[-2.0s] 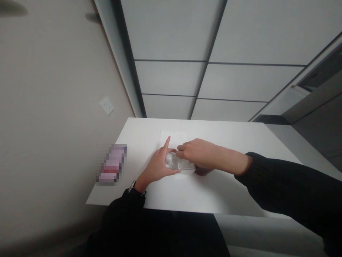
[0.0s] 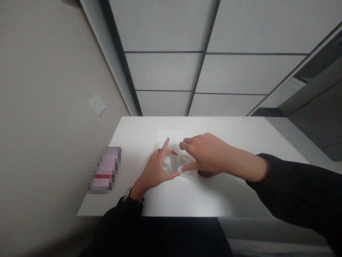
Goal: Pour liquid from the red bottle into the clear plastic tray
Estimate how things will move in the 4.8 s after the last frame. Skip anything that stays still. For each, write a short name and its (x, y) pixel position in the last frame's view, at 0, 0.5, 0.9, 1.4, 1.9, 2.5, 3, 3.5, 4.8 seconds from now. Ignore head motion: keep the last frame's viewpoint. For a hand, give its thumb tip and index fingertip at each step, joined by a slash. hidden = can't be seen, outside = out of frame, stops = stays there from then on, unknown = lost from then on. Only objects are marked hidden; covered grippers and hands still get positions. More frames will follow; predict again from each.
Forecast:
left hand: (179, 174)/(169, 138) (180, 176)/(169, 137) (179, 174)/(170, 139) (179, 175)/(168, 138) (179, 174)/(168, 138) (176, 172)/(169, 138) (175, 181)/(158, 139) (170, 177)/(161, 147) (169, 175)/(163, 157)
right hand: (183, 169)/(184, 154) (195, 160)/(187, 162) (190, 163)/(177, 157) (184, 158)/(182, 160) (184, 157)/(186, 169) (207, 167)/(211, 149) (230, 172)/(220, 148) (233, 179)/(228, 174) (176, 180)/(171, 166)

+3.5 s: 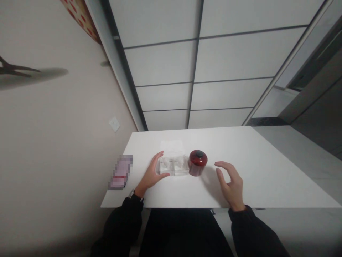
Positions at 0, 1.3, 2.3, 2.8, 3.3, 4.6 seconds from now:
clear pump head with tube: (166, 163) (165, 161) (165, 161) (165, 161) (163, 155) (156, 140)
left hand: (170, 173)/(163, 152) (169, 171)/(165, 160) (169, 172)/(166, 160) (169, 172)/(165, 158) (164, 159)/(163, 147) (157, 140)/(157, 136)
right hand: (216, 171)/(213, 168) (176, 177)/(171, 166) stops

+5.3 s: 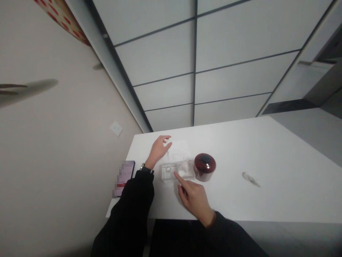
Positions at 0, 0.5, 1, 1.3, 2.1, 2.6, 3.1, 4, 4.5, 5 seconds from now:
clear pump head with tube: (185, 166) (185, 164) (185, 165) (184, 166) (185, 166) (184, 167) (184, 164) (183, 158) (172, 141) (178, 145)
left hand: (172, 145)/(173, 139) (186, 170)/(188, 163) (188, 172)/(186, 161) (182, 169)/(176, 144) (184, 169)/(181, 147) (182, 172)/(180, 149) (186, 169)/(191, 152) (185, 160)/(186, 138) (174, 139)/(171, 124) (181, 144)/(184, 136)
right hand: (181, 185)/(174, 173) (189, 185)/(182, 174) (190, 184)/(182, 175) (190, 184)/(182, 174) stops

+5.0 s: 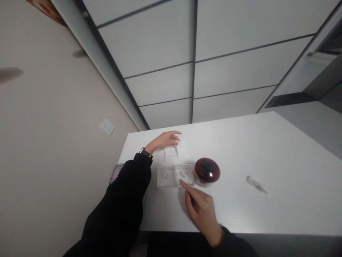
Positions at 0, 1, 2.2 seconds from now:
clear pump head with tube: (175, 146) (174, 153) hidden
left hand: (179, 145)/(182, 135) (180, 189)/(176, 159) (217, 173)/(219, 166)
right hand: (187, 193)/(179, 181) (201, 176)/(210, 153) (201, 179)/(208, 158)

